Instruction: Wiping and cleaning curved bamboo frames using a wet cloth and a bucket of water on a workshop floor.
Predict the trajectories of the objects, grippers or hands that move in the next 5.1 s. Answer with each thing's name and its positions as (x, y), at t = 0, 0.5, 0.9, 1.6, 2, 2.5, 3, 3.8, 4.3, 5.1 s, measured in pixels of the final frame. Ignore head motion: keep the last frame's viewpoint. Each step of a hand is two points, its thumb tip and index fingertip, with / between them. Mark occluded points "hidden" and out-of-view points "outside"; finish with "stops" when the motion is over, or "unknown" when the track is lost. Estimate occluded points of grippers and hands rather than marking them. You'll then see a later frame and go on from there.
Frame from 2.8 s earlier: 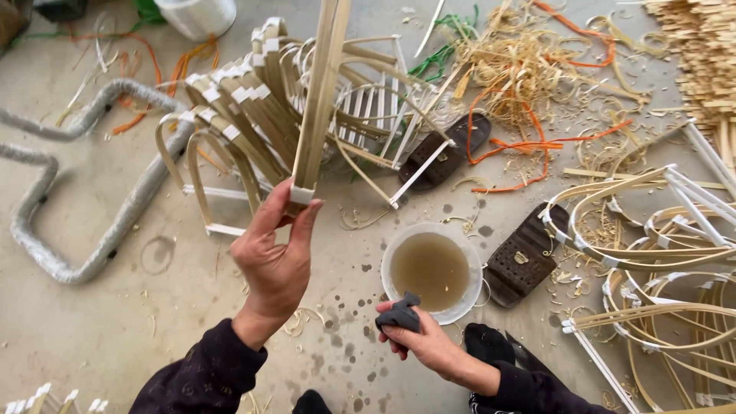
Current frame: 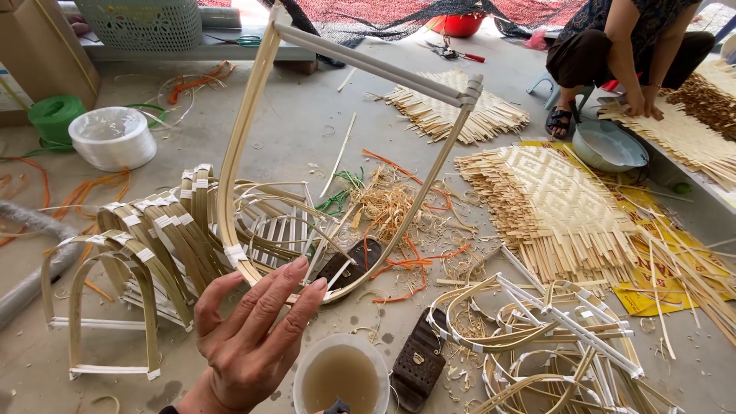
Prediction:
dark gray cloth: hidden hidden hidden (362, 385) (343, 359) (362, 360) (361, 365) (345, 373) (340, 340) (328, 377)
curved bamboo frame with white crossbar: (339, 161) (331, 156) (304, 157) (250, 243) (305, 327) (317, 346) (302, 342) (339, 330) (403, 329) (399, 337)
left hand: (309, 294)/(321, 283) (296, 293)/(312, 278) (286, 284)/(300, 271) (160, 307)/(172, 294) (268, 411)/(279, 387) (293, 410)/(302, 400) (291, 408)/(299, 401) (298, 412)/(307, 398) (322, 397)/(330, 379) (319, 397)/(329, 386)

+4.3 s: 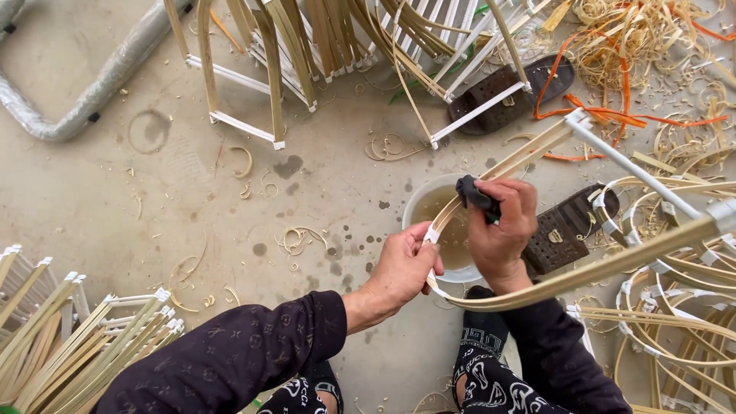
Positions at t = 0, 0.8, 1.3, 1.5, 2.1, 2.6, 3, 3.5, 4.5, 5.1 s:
dark gray cloth: (478, 199) (448, 230) (442, 238) (496, 197) (488, 198) (496, 194) (495, 199) (450, 238) (453, 235) (461, 233)
curved bamboo frame with white crossbar: (569, 219) (555, 223) (550, 221) (552, 229) (552, 234) (548, 230) (550, 230) (563, 239) (562, 237) (570, 239)
left hand: (436, 245)/(448, 230) (431, 242)/(443, 235) (428, 241)/(444, 228) (427, 251)/(445, 239) (426, 250)/(443, 232) (425, 252)/(443, 236) (427, 247)/(440, 223) (427, 251)/(444, 232) (431, 258)/(448, 238) (431, 260)/(447, 237)
right hand: (464, 201)/(471, 189) (441, 226)/(448, 212) (443, 231)/(448, 217) (466, 208)/(481, 200) (462, 209)/(474, 202) (482, 189)/(495, 186) (478, 195)/(479, 191) (454, 219)/(451, 212) (452, 219)/(446, 216) (458, 224)/(452, 216)

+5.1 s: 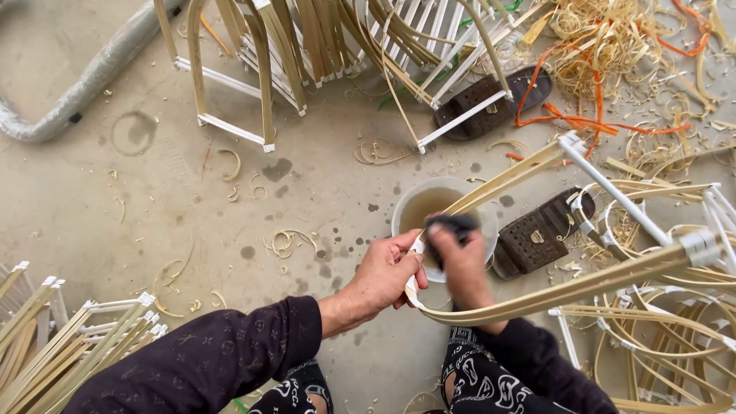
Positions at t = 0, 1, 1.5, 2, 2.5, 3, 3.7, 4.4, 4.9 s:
dark gray cloth: (449, 232) (488, 204) (491, 206) (459, 221) (439, 224) (443, 214) (449, 242) (445, 221) (440, 230)
curved bamboo frame with white crossbar: (552, 236) (534, 293) (536, 292) (501, 308) (437, 191) (458, 168) (496, 165) (461, 263) (446, 266)
left hand: (420, 259)/(435, 236) (396, 202)/(374, 247) outside (391, 287)/(400, 255) (372, 182)/(388, 198) (363, 212)/(382, 226) (405, 179)/(429, 226) (417, 252)/(425, 245) (412, 255)/(423, 249)
right hand: (446, 224)/(440, 216) (490, 186)/(483, 181) (495, 189)/(490, 184) (455, 210)/(448, 201) (437, 232)/(435, 207) (437, 217)/(441, 217) (448, 222)/(431, 213) (432, 219)/(439, 213) (429, 227)/(437, 222)

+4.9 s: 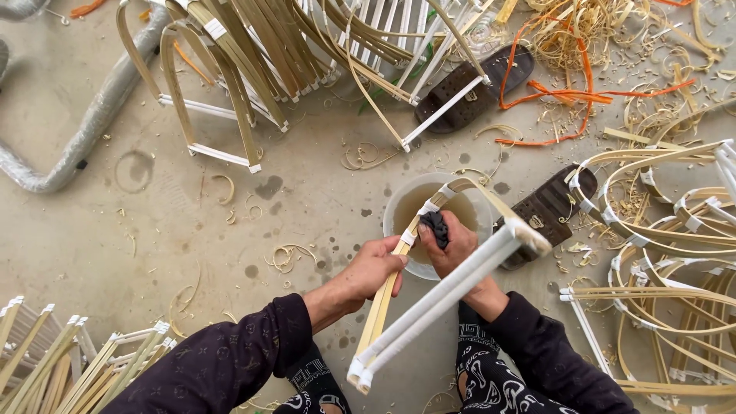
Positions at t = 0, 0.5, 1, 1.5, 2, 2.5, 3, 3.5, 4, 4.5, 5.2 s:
dark gray cloth: (435, 228) (429, 231) (426, 229) (436, 230) (417, 231) (430, 225) (443, 223) (422, 223) (445, 207) (457, 196) (466, 212)
curved bamboo frame with white crossbar: (443, 265) (440, 267) (442, 264) (436, 264) (416, 258) (444, 262) (463, 270) (452, 198) (456, 201) (475, 209) (451, 206)
left hand: (406, 257)/(418, 249) (405, 257)/(418, 249) (401, 252)/(416, 241) (397, 253)/(413, 243) (406, 261)/(421, 226) (406, 268)/(417, 243) (407, 281)/(415, 264) (400, 264)/(413, 250) (395, 265)/(410, 245) (398, 277)/(411, 253) (398, 280)/(414, 263)
right hand: (423, 225)/(431, 220) (417, 236)/(418, 226) (418, 225)/(420, 217) (421, 231)/(417, 222) (408, 236)/(411, 228) (419, 231)/(427, 214) (426, 224)/(437, 208) (415, 227)/(421, 236) (436, 213)/(437, 211) (439, 195)/(449, 198) (438, 204)/(448, 202)

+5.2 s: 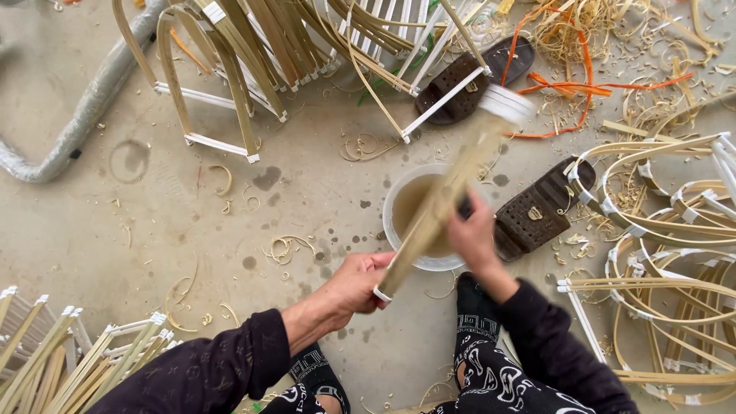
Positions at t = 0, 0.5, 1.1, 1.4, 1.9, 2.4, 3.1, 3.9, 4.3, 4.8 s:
dark gray cloth: (463, 207) (463, 196) (469, 180) (440, 217) (438, 231) (484, 204) (491, 204) (463, 235) (399, 234) (413, 218)
curved bamboo frame with white crossbar: (449, 201) (439, 207) (456, 221) (470, 272) (485, 280) (535, 237) (530, 247) (477, 168) (517, 209) (499, 185)
left hand: (396, 274)/(412, 258) (390, 281)/(407, 266) (398, 289)/(412, 278) (412, 268)/(425, 259) (412, 264)/(423, 258) (425, 290)/(430, 277) (408, 274)/(416, 263) (363, 237)/(373, 250) (432, 281)/(434, 280) (423, 254)/(428, 261)
right hand: (436, 199)/(446, 197) (432, 194)/(431, 196) (464, 174)/(464, 175) (432, 207)/(429, 207) (438, 214)/(428, 207) (475, 194)/(467, 188) (478, 194)/(474, 187) (464, 217)/(446, 219) (402, 224)/(399, 225) (397, 233)/(405, 217)

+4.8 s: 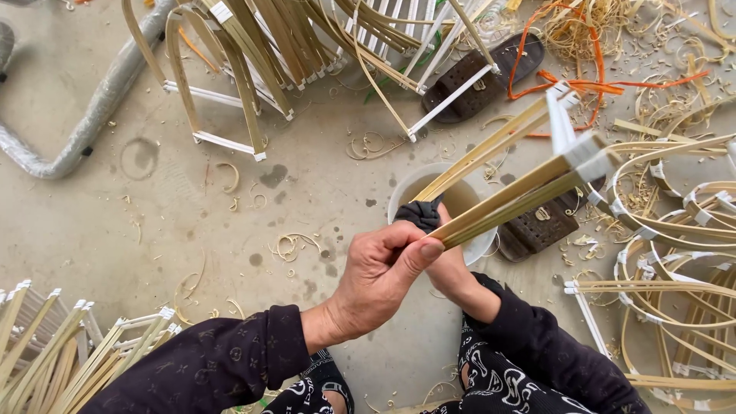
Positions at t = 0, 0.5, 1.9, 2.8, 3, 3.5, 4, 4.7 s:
dark gray cloth: (420, 214) (452, 197) (465, 239) (453, 227) (448, 216) (449, 223) (443, 216) (434, 204)
curved bamboo frame with white crossbar: (506, 178) (462, 176) hidden hidden hidden hidden hidden hidden
curved bamboo frame with white crossbar: (421, 48) (421, 48) (421, 48) (380, 80) (376, 102) (405, 128) (472, 158) (482, 175)
left hand: (429, 247)/(434, 255) (405, 233)/(414, 244) (352, 132)/(355, 128) (341, 161)/(334, 142) (343, 193)/(332, 175) (368, 219)/(364, 199) (431, 228)/(436, 206) (416, 235)/(421, 226)
right hand: (403, 228)/(411, 213) (429, 195)/(438, 186) (453, 248)/(457, 217) (442, 201)/(440, 203) (440, 205)/(438, 193) (453, 190)/(453, 210) (443, 213)/(434, 190) (413, 207)/(434, 182)

